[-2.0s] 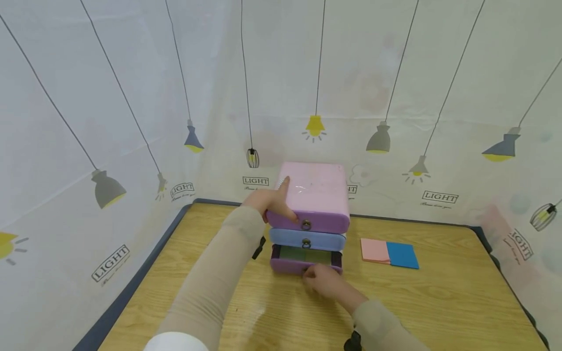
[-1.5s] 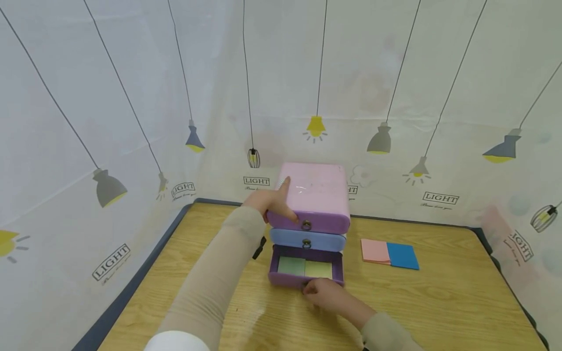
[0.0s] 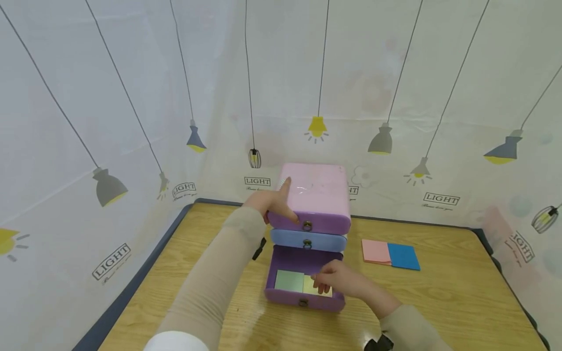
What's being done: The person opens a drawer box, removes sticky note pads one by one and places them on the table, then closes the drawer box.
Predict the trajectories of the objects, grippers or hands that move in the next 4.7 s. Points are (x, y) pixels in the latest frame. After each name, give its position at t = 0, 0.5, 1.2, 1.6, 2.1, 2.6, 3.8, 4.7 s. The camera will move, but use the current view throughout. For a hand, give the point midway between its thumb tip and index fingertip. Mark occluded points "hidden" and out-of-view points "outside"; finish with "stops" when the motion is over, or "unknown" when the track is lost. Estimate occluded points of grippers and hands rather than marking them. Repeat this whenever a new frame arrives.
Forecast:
yellow sticky note pad: (316, 286) (316, 286) (318, 285) (317, 285) (314, 285) (325, 283) (378, 285) (376, 282)
right hand: (313, 277) (314, 266) (314, 269) (312, 268) (314, 278) (324, 271) (374, 267) (369, 284)

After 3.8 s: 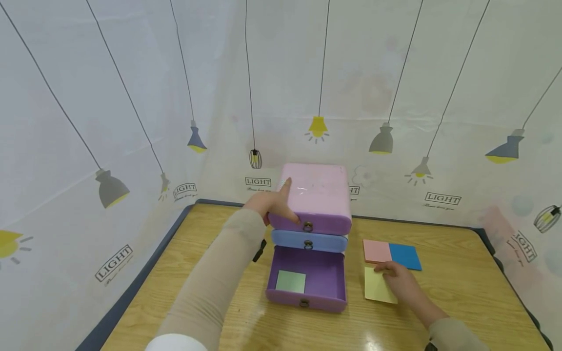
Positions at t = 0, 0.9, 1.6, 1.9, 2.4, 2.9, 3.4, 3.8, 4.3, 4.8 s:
right hand: (375, 267) (371, 284) (371, 277) (371, 277) (357, 267) (327, 268) (304, 268) (300, 268) (297, 268) (297, 273)

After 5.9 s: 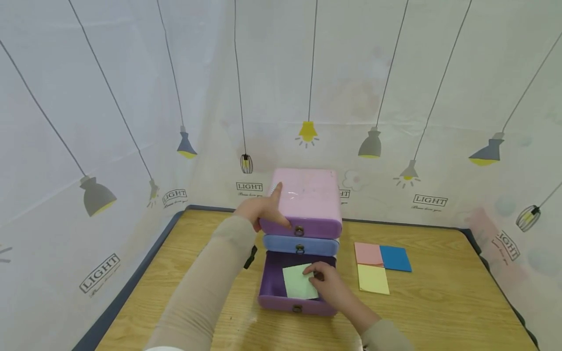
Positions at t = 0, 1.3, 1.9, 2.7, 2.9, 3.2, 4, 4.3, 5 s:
light green sticky note pad: (300, 282) (381, 288) (408, 290) (404, 287) stops
right hand: (306, 272) (384, 276) (414, 279) (396, 284) (395, 281) (395, 280) (370, 276) (348, 282) (333, 300)

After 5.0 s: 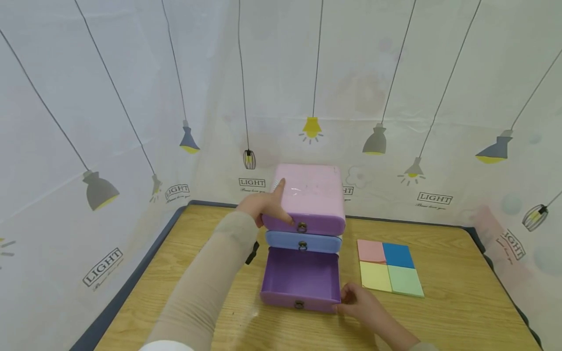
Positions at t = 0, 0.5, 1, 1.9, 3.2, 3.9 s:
purple plastic drawer: (301, 281) (301, 279) (301, 271) (303, 259) stops
right hand: (335, 297) (336, 292) (335, 272) (337, 253) (335, 249) (335, 245)

